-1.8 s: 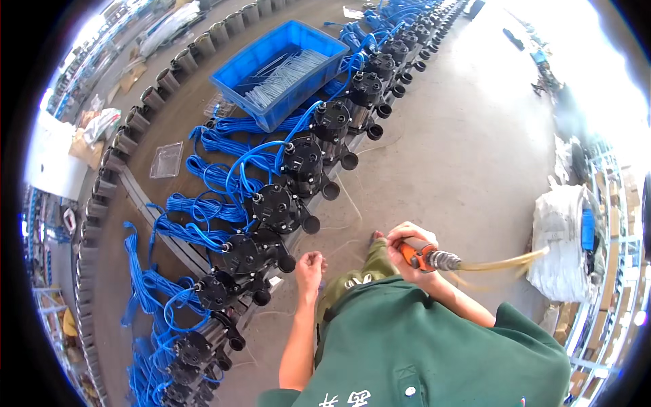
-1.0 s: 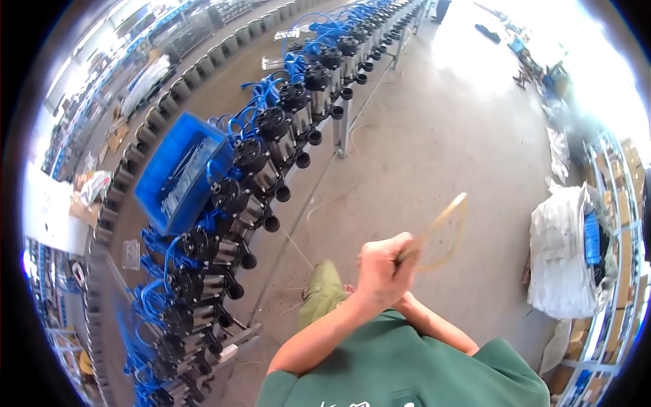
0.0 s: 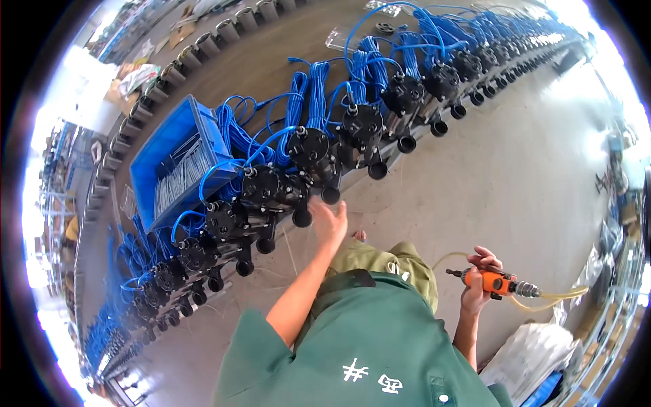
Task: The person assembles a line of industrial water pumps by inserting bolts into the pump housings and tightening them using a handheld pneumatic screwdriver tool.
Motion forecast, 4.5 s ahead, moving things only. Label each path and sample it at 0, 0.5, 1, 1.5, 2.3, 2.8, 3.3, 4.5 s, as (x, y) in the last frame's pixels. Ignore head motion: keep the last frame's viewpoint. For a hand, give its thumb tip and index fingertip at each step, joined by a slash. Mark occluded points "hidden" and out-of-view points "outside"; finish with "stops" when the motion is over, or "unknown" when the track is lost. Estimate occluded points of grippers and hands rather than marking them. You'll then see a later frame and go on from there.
orange pneumatic screwdriver: (494, 282) (511, 166) (487, 141) (460, 124) (396, 114) (387, 103) (388, 96) (449, 60)
left hand: (340, 201)/(313, 193) (332, 167)/(305, 182) (359, 174)/(353, 173) (360, 169)/(357, 168) (360, 169)/(358, 167) (360, 168)/(358, 166) (346, 173)/(343, 172) (333, 119)/(336, 118)
right hand: (476, 266)/(483, 258) (487, 172)/(487, 161) (466, 153)/(463, 139) (431, 140)/(427, 125) (368, 131)/(359, 122) (361, 126)/(354, 118) (372, 123)/(351, 111) (412, 67)/(418, 62)

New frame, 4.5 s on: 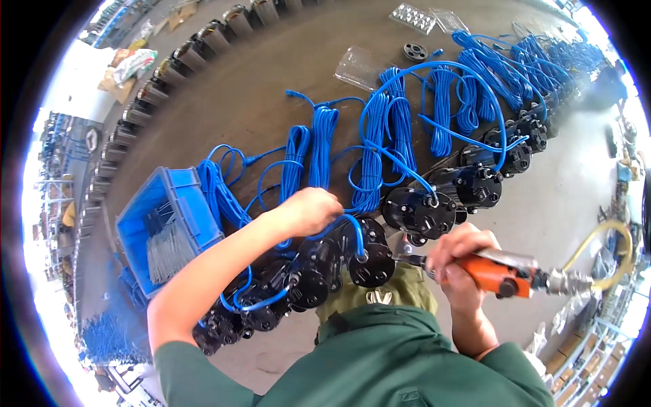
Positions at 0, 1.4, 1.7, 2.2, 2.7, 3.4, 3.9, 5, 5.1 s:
orange pneumatic screwdriver: (498, 275) (422, 239) (430, 237) (410, 341) (460, 296) (434, 251) (422, 243) (444, 276) (443, 290)
left hand: (332, 220)/(335, 215) (341, 240)/(345, 235) (341, 238)/(341, 236) (343, 243)/(346, 238) (369, 224)/(377, 221) (364, 227)/(371, 221) (362, 226)/(364, 221) (345, 234)/(347, 230) (342, 237)/(344, 234)
right hand: (445, 267)/(457, 249) (384, 227)/(387, 202) (393, 226)/(399, 205) (361, 310)/(387, 295) (421, 282)/(438, 258) (396, 237)/(409, 218) (385, 232)/(390, 212) (390, 252)/(404, 219) (394, 269)/(410, 231)

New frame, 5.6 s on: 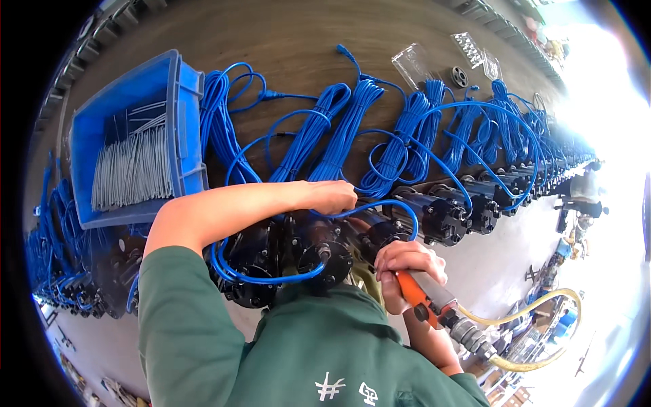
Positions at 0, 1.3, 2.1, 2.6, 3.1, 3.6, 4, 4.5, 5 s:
orange pneumatic screwdriver: (427, 298) (494, 284) (458, 247) (449, 250) (434, 228) (440, 255) (411, 274) (451, 197) (525, 255)
left hand: (338, 212)/(341, 211) (378, 217)/(383, 215) (366, 236)/(359, 233) (381, 225)/(330, 223) (384, 230)/(341, 221) (363, 233)/(346, 214) (366, 228)/(352, 213) (365, 221)/(337, 211) (391, 220)/(384, 215)
right hand: (388, 267)/(394, 260) (464, 278)/(471, 264) (420, 259)/(421, 255) (423, 268)/(420, 261) (381, 244)/(386, 234) (390, 262)/(384, 253) (381, 283)/(379, 278) (425, 214)/(429, 207) (495, 255)/(507, 247)

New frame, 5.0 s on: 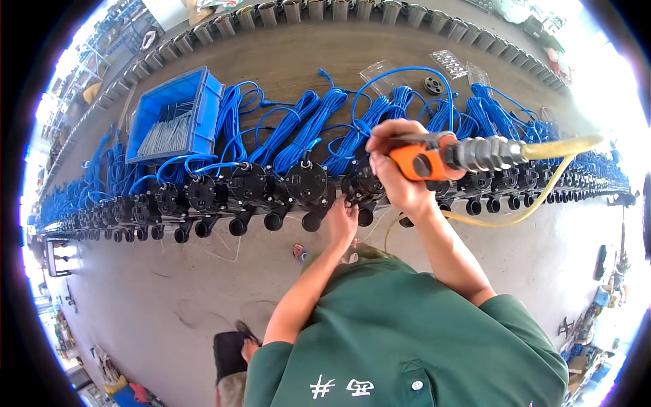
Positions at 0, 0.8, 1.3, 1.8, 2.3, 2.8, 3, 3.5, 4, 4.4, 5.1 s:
orange pneumatic screwdriver: (427, 159) (399, 179) (483, 189) (455, 160) (447, 132) (394, 144) (384, 148) (478, 149) (471, 182) (450, 177) (434, 176)
left hand: (354, 204)/(348, 199) (351, 207)/(349, 206) (353, 162)/(362, 161) (366, 177)/(367, 176) (349, 182)/(350, 181) (349, 185)/(345, 181) (349, 182)/(346, 180) (343, 151)/(337, 153) (384, 198)/(387, 196) (385, 199)/(388, 194) (380, 204)/(378, 205)
right hand: (376, 154)/(374, 134) (369, 185)/(362, 170) (445, 177)/(456, 165) (420, 147)/(432, 140) (409, 136)/(425, 123) (365, 143)/(367, 128) (359, 144)/(361, 133) (432, 149)/(443, 130) (432, 190)/(436, 167) (419, 181)/(421, 161) (403, 183)/(398, 165)

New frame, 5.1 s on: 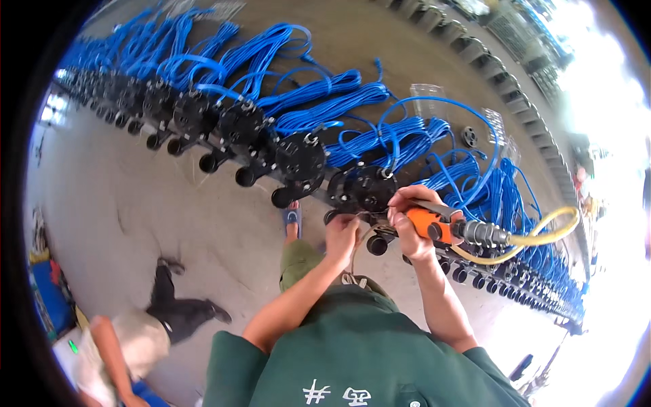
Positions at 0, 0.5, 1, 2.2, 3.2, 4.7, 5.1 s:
orange pneumatic screwdriver: (435, 225) (443, 163) (462, 181) (438, 214) (483, 225) (449, 243) (541, 314)
left hand: (358, 217)/(355, 216) (360, 204)/(328, 174) (363, 210)/(334, 175) (364, 206)/(335, 172) (369, 211)/(352, 170) (372, 225)/(372, 221) (392, 215)/(395, 211)
right hand: (399, 215)/(404, 193) (415, 159)/(418, 155) (422, 167)/(428, 149) (401, 209)/(406, 189) (441, 214)/(455, 186) (417, 236)/(424, 225) (514, 280)/(531, 273)

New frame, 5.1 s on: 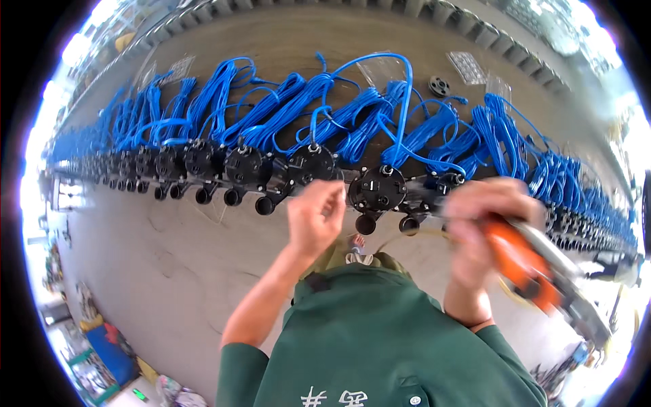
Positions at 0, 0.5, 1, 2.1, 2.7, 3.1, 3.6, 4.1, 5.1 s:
orange pneumatic screwdriver: (524, 263) (592, 287) (488, 202) (398, 167) (427, 176) (530, 234) (491, 223) (474, 212) (394, 186)
left hand: (345, 187)/(346, 183) (384, 173)/(391, 176) (380, 182)/(383, 185) (364, 182)/(364, 178) (362, 150)/(362, 149) (348, 179)/(349, 176) (395, 209)/(400, 208) (393, 209)/(402, 206) (401, 204)/(364, 173)
right hand: (464, 218)/(482, 201) (576, 284)/(601, 259) (453, 178)/(473, 176) (378, 153)/(384, 136) (391, 158)/(398, 137) (481, 211)/(501, 196) (458, 216)/(466, 196) (436, 208)/(444, 187) (366, 195)/(361, 179)

